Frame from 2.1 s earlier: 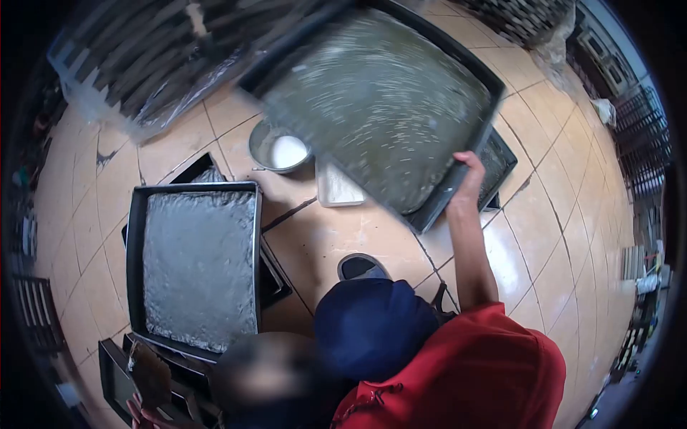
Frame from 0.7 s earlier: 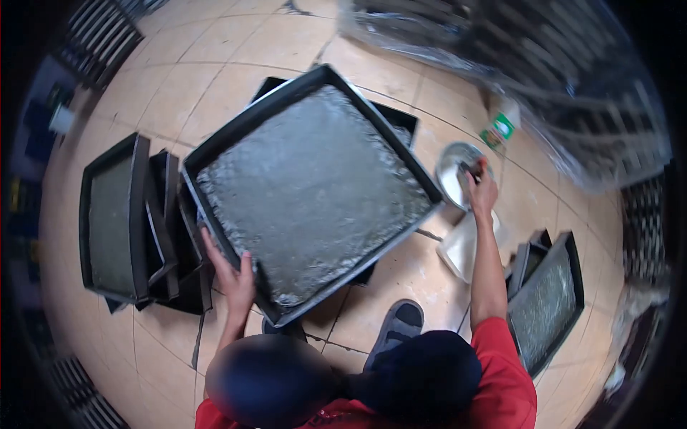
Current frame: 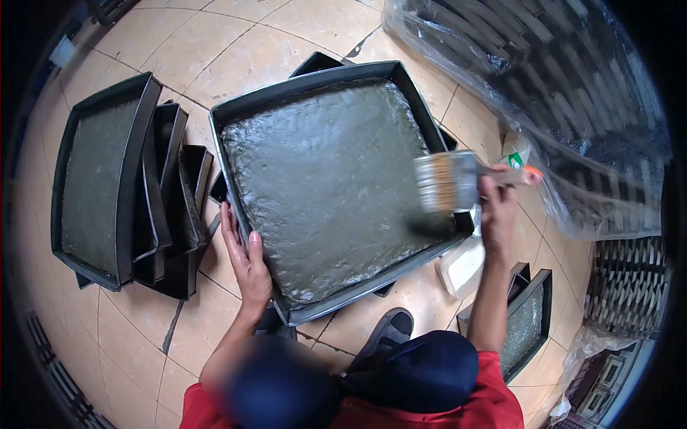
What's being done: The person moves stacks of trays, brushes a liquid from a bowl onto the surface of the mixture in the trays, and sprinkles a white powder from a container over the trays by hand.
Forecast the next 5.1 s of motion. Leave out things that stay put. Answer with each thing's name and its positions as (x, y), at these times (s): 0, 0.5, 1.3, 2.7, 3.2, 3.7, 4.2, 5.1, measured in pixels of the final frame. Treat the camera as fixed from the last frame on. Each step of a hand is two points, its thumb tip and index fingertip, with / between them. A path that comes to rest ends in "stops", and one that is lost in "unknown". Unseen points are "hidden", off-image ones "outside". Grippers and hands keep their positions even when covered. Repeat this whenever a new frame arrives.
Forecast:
wide brush with orange handle: (470, 180) (299, 140) (462, 196) (307, 250) (350, 307) (338, 294) (517, 202) (472, 215)
left hand: (256, 233)/(226, 203) (255, 275)/(242, 245) (240, 254)/(229, 228) (265, 271)/(244, 246) (268, 273)/(247, 246) (276, 280)/(243, 251) (363, 261)/(389, 236) (408, 235)/(431, 210)
right hand: (486, 177)/(489, 168) (302, 126)/(298, 109) (459, 195)/(460, 189) (321, 249)/(313, 236) (363, 304)/(355, 297) (341, 298)/(343, 283) (502, 202)/(502, 194) (451, 197)/(454, 189)

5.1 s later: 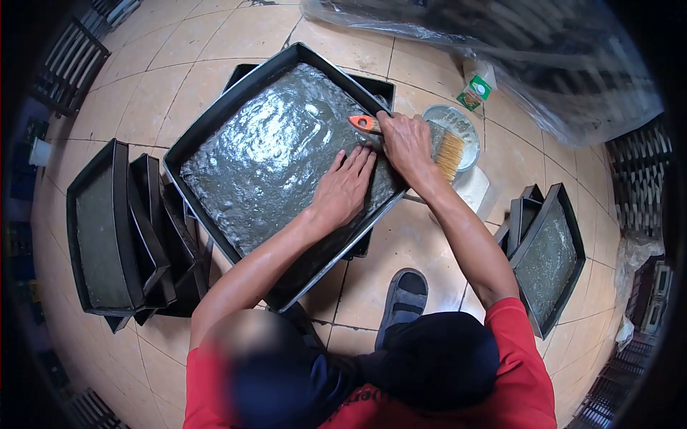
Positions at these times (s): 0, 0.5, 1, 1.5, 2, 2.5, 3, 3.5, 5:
square metal tray of dark batter: (286, 169) (286, 169) (286, 169) (286, 169) (286, 169) (286, 169) (286, 169) (286, 169) (313, 175)
wide brush with orange handle: (421, 140) (367, 110) (175, 220) (154, 282) (192, 312) (200, 319) (199, 310) (199, 304) (188, 313)
left hand: (358, 184)/(371, 152) (360, 181)/(353, 131) (165, 216)/(158, 209) (154, 277)/(148, 271) (196, 303)/(193, 299) (201, 312)/(199, 309) (201, 303)/(199, 300) (202, 297)/(200, 294) (186, 307)/(182, 301)
right hand: (388, 132)/(388, 122) (370, 129)/(367, 95) (463, 207)/(467, 199) (454, 218)/(456, 211) (306, 143)/(302, 142) (241, 149)/(235, 150) (362, 130)/(352, 125) (300, 89)/(291, 87) (426, 166)/(404, 116)

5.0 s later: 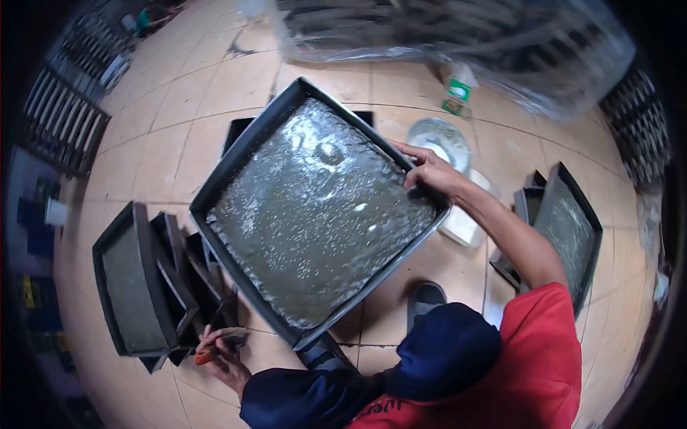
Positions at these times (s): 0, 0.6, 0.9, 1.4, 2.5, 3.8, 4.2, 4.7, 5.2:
square metal tray of dark batter: (317, 212) (550, 216) (558, 244) (567, 237) stops
square metal tray of dark batter: (240, 131) (240, 131) (240, 131) (240, 131) (303, 201) stops
wide brush with orange handle: (220, 345) (203, 263) (281, 185) (401, 213) (463, 148) (244, 230) (297, 248) (225, 170) (328, 254)
left hand: (217, 340)/(214, 336) (195, 261)/(194, 248) (283, 177)/(279, 166) (412, 229)/(427, 212) (217, 264)/(211, 256) (214, 262)/(204, 247) stops
right hand: (409, 186)/(381, 144) (572, 302)/(588, 277) (555, 323)/(572, 313) (491, 240)/(498, 215) (463, 146)/(471, 142) (254, 232)/(235, 230) (315, 251)/(295, 248) (231, 171)/(228, 161) (342, 260)/(325, 258)

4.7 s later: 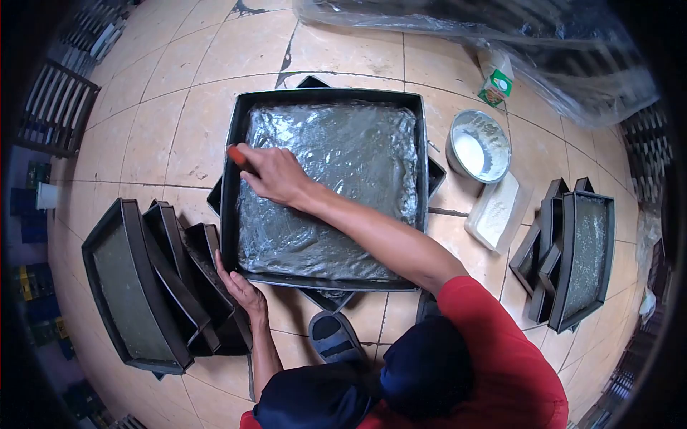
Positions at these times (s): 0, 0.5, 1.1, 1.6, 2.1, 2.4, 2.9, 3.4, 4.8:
wide brush with orange handle: (244, 161) (377, 272) (266, 278) (384, 224) (380, 256) (308, 275) (239, 325) (208, 364) (230, 345)
left hand: (233, 272)/(218, 252) (231, 271)/(216, 251) (229, 274)/(219, 252) (271, 273)/(242, 249) (377, 258)/(373, 254) (303, 283)/(293, 275) (243, 324)/(235, 324) (204, 372)/(199, 371) (227, 349)/(221, 349)
right hand: (252, 163)/(248, 149) (391, 278)/(375, 278) (276, 280)/(262, 279) (387, 228)/(372, 223) (508, 205)/(511, 196) (488, 217)/(490, 208) (496, 195)/(491, 189) (270, 132)/(264, 132) (355, 113)/(347, 109)

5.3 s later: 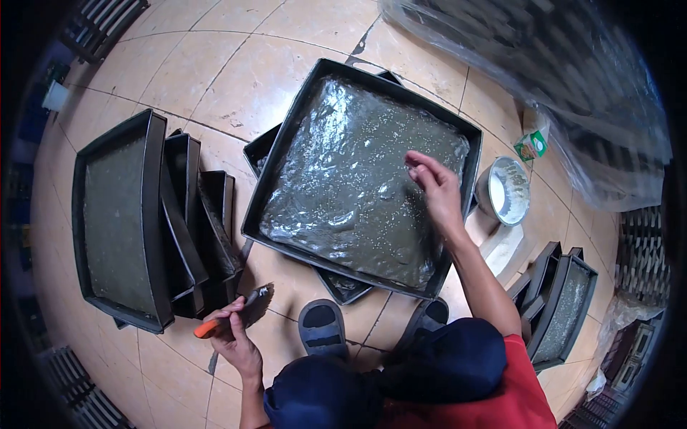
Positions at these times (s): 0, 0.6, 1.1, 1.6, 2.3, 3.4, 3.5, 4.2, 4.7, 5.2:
square metal tray of dark batter: (363, 180) (363, 181) (502, 199) (578, 323) (577, 313) stops
wide brush with orange handle: (236, 311) (254, 331) (245, 315) (332, 269) (476, 269) (426, 195) (369, 202) (417, 148) (424, 216) (356, 96)
left hand: (233, 313)/(227, 313) (247, 331)/(238, 329) (231, 320)/(228, 304) (327, 271)/(322, 256) (466, 286)/(508, 273) (282, 275)/(263, 252) (283, 276)/(266, 253) (258, 307)/(248, 292) (261, 289)/(253, 273) (313, 272)/(290, 251)
right hand: (408, 175)/(397, 161) (450, 247)/(469, 209) (539, 311)/(567, 279) (562, 347)/(557, 369) (483, 265)/(489, 249) (431, 192)/(433, 179) (367, 208)/(367, 198) (417, 146)/(415, 142) (428, 222)/(420, 210) (354, 105)/(353, 91)

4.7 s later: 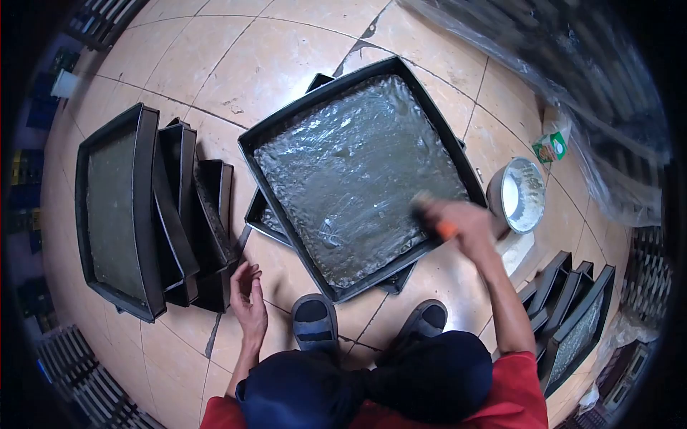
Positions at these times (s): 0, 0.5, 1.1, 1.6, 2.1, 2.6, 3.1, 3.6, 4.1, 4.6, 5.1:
wide brush with orange handle: (435, 218) (369, 81) (325, 184) (456, 204) (430, 190) (336, 275) (270, 298) (252, 307) (258, 310) (263, 312) (245, 311)
left hand: (255, 281)/(248, 263) (311, 268)/(289, 243) (313, 270)/(289, 246) (314, 269)/(293, 246) (317, 288)/(299, 256) (326, 278)/(320, 270) (265, 301)/(260, 295) (253, 309)/(246, 306) unknown
right hand: (439, 224)/(431, 211) (366, 91)/(365, 75) (331, 196)/(316, 191) (456, 213)/(456, 199) (432, 196)/(427, 185) (514, 265)/(520, 258) (508, 273)/(511, 267) (349, 168)/(339, 162) (401, 105)/(395, 98) (449, 190)/(440, 180) (348, 147)/(338, 142)

